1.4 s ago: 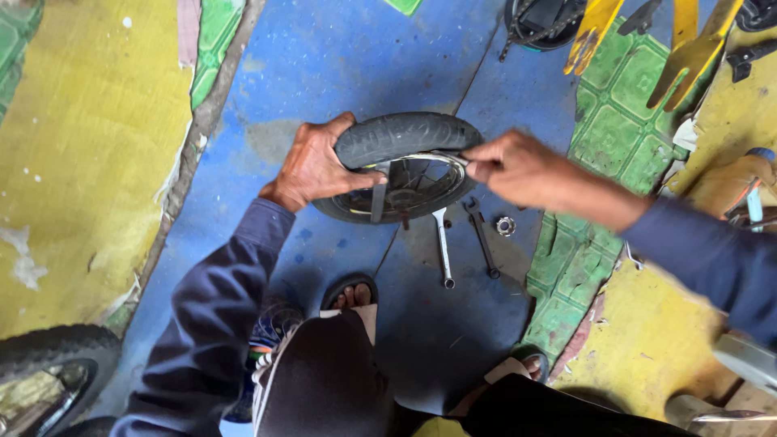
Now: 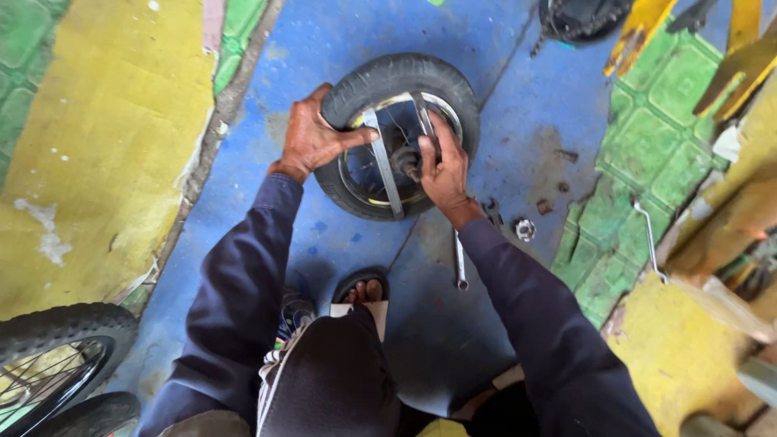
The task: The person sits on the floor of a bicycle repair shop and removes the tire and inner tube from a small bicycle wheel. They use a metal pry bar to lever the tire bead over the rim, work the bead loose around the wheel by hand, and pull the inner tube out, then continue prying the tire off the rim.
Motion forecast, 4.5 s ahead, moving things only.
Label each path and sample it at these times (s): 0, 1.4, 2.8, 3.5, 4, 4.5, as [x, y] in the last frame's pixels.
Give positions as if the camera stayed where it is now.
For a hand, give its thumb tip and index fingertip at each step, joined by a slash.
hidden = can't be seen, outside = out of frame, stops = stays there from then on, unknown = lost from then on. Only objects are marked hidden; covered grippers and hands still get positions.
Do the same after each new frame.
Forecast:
flat metal pry bar: [427, 126] [433, 137] [416, 143] [418, 140] [422, 138] [432, 133]
left hand: [375, 135]/[355, 102] [370, 130]/[341, 105] [364, 134]/[325, 109] [372, 135]/[320, 93] stops
right hand: [420, 130]/[427, 102] [440, 161]/[441, 139] [422, 178]/[426, 161] [422, 173]/[425, 158] [427, 171]/[433, 151] [439, 158]/[448, 137]

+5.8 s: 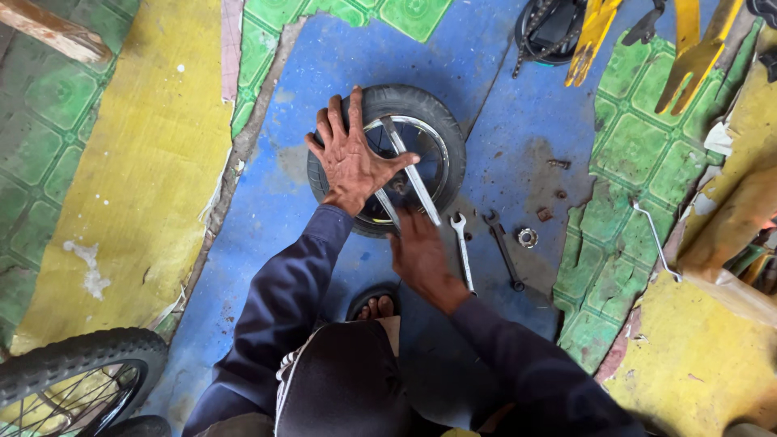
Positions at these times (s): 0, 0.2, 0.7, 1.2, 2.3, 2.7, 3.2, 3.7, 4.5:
small bicycle wheel with black tire: [387, 161] [387, 161] [387, 164] [412, 192] [412, 231] [421, 234] stops
flat metal pry bar: [382, 198] [378, 202] [377, 200] [390, 221] [399, 267] [399, 279] [497, 240] [518, 201] [503, 179]
flat metal pry bar: [410, 170] [411, 170] [405, 176] [421, 204] [424, 244] [434, 249] [433, 242] [443, 253] [442, 263]
left hand: [418, 162]/[356, 87] [417, 161]/[358, 89] [410, 166]/[352, 93] [424, 189]/[373, 122] [425, 236]/[377, 173] [434, 238]/[395, 174] [431, 234]/[392, 170] [442, 244]/[423, 165] [441, 255]/[428, 169]
right hand: [391, 236]/[399, 209] [375, 216]/[389, 204] [382, 213]/[383, 209] [394, 231]/[396, 235] [405, 283]/[411, 291] [408, 305]/[409, 311] [525, 259]/[536, 251] [547, 209]/[548, 209] [524, 174]/[536, 169]

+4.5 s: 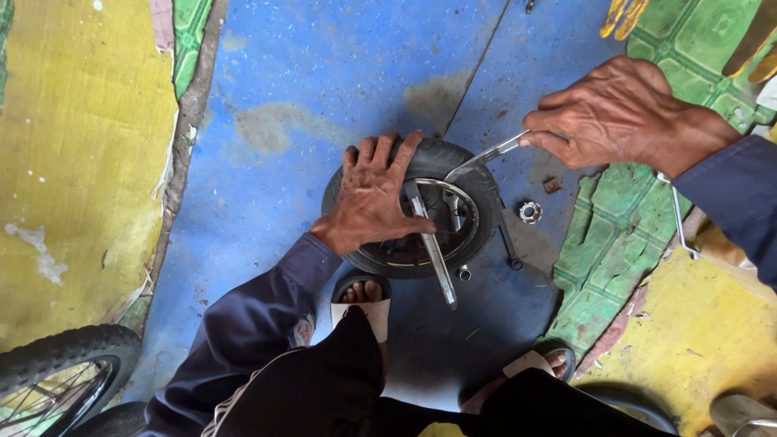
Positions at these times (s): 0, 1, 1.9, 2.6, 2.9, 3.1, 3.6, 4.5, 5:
flat metal pry bar: [506, 146] [503, 150] [505, 155] [495, 144] [494, 143] [498, 147] [510, 173] [510, 166] [499, 158]
left hand: [430, 235]/[416, 134] [424, 232]/[431, 142] [428, 231]/[434, 174] [428, 232]/[433, 177] [428, 232]/[436, 178] [424, 228]/[433, 172] [425, 224]/[419, 134] [427, 227]/[435, 139] [427, 230]/[435, 144]
right hand: [532, 141]/[546, 133] [530, 144]/[540, 133] [538, 152]/[549, 144] [521, 136]/[527, 127] [514, 137]/[521, 126] [517, 141]/[525, 129] [528, 177]/[536, 172] [530, 164]/[541, 166] [514, 157]/[516, 152]

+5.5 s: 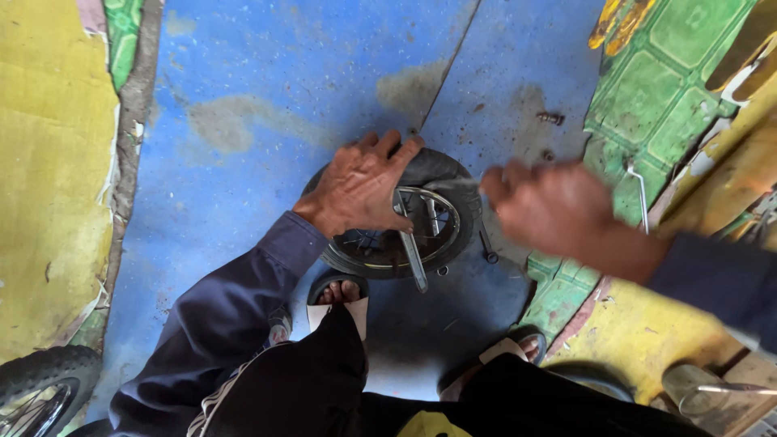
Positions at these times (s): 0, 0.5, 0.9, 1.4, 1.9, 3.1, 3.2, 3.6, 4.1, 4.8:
small bicycle wheel with black tire: [391, 212] [395, 211] [394, 210] [394, 212] [392, 212] [397, 208] [397, 208] [394, 209] [393, 190] [366, 157]
flat metal pry bar: [476, 183] [484, 234] [465, 174] [445, 138] [441, 237] [472, 283] [511, 284] hidden hidden [449, 296]
flat metal pry bar: [410, 243] [414, 236] [413, 237] [412, 236] [412, 236] [409, 231] [410, 231] [416, 216] [433, 197] [505, 170]
left hand: [410, 230]/[415, 143] [414, 226]/[423, 134] [411, 229]/[417, 140] [416, 231]/[421, 145] [413, 226]/[421, 139] [404, 221]/[417, 129] [404, 218]/[419, 129] [373, 162]/[351, 105] [357, 171]/[355, 136] [318, 134]/[314, 118]
right hand: [516, 198]/[514, 182] [524, 186]/[506, 176] [502, 162]/[490, 155] [494, 155]/[483, 154] [491, 244]/[493, 230] [490, 252]/[484, 246] [517, 258]/[518, 247] [409, 236]/[424, 224] [424, 222]/[440, 216] [493, 195]/[506, 181]

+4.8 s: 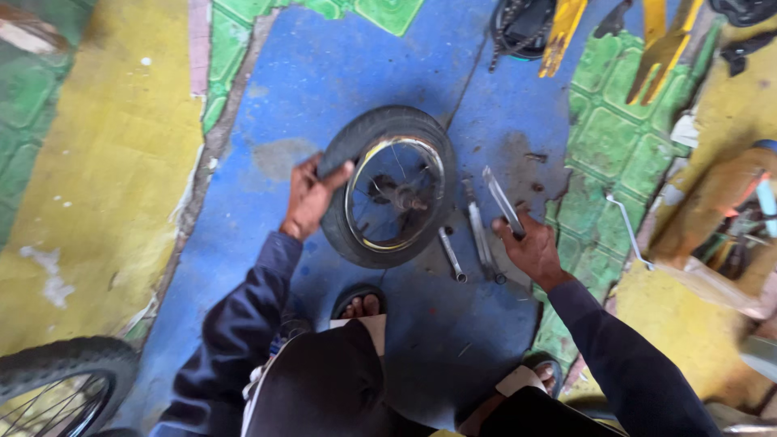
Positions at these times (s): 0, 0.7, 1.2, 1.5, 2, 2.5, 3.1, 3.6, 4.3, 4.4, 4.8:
small bicycle wheel with black tire: [387, 187] [393, 175] [406, 192] [417, 201] [424, 205] [403, 189] [414, 203] [424, 211] [418, 195] stops
flat metal pry bar: [504, 204] [464, 137] [487, 161] [494, 181] [513, 197] [448, 200] [484, 197] [491, 209] [483, 192] [481, 187] [505, 151]
left hand: [350, 167]/[347, 157] [389, 136]/[379, 129] [410, 167]/[416, 149] [431, 187]/[429, 168] [440, 198]/[437, 179] [408, 159]/[395, 148] [416, 188]/[411, 175] [433, 208]/[429, 195] [424, 179]/[421, 158] [433, 175]/[425, 156] [425, 184]/[421, 143]
right hand: [496, 225]/[506, 214] [487, 149]/[481, 135] [527, 164]/[512, 149] [517, 188]/[515, 182] [519, 208]/[522, 201] [467, 239]/[460, 191] [533, 217]/[497, 187] [520, 226]/[523, 220] [527, 210]/[492, 185] [520, 216]/[497, 200] [507, 173]/[493, 161]

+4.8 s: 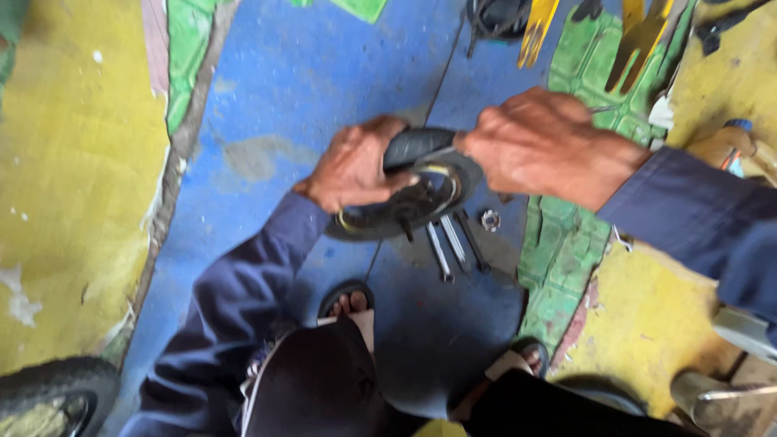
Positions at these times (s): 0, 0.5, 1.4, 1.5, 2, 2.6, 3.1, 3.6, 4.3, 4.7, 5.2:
small bicycle wheel with black tire: [402, 185] [407, 195] [408, 194] [405, 192] [399, 202] [390, 171] [390, 187] [392, 181] [374, 167] [372, 167] [449, 240]
flat metal pry bar: [486, 143] [462, 180] [444, 202] [436, 199] [417, 188] [418, 158] [418, 160] [426, 161] [407, 151] [437, 166] [548, 279]
left hand: [407, 178]/[400, 136] [408, 185]/[399, 151] [407, 182]/[398, 144] [402, 179]/[394, 143] [375, 198]/[364, 159] [365, 169]/[367, 130] [376, 164]/[377, 131] [349, 165]/[340, 161] [345, 131]/[329, 140] [380, 154]/[341, 138] [475, 261]/[462, 214]
right hand: [489, 166]/[475, 154] [454, 182]/[458, 188] [453, 226]/[457, 209] [443, 221]/[450, 203] [427, 198]/[425, 178] [431, 172]/[434, 156] [430, 173]/[438, 165] [432, 175]/[439, 171] [404, 160]/[408, 169] [436, 171]/[443, 192] [555, 293]/[549, 281]

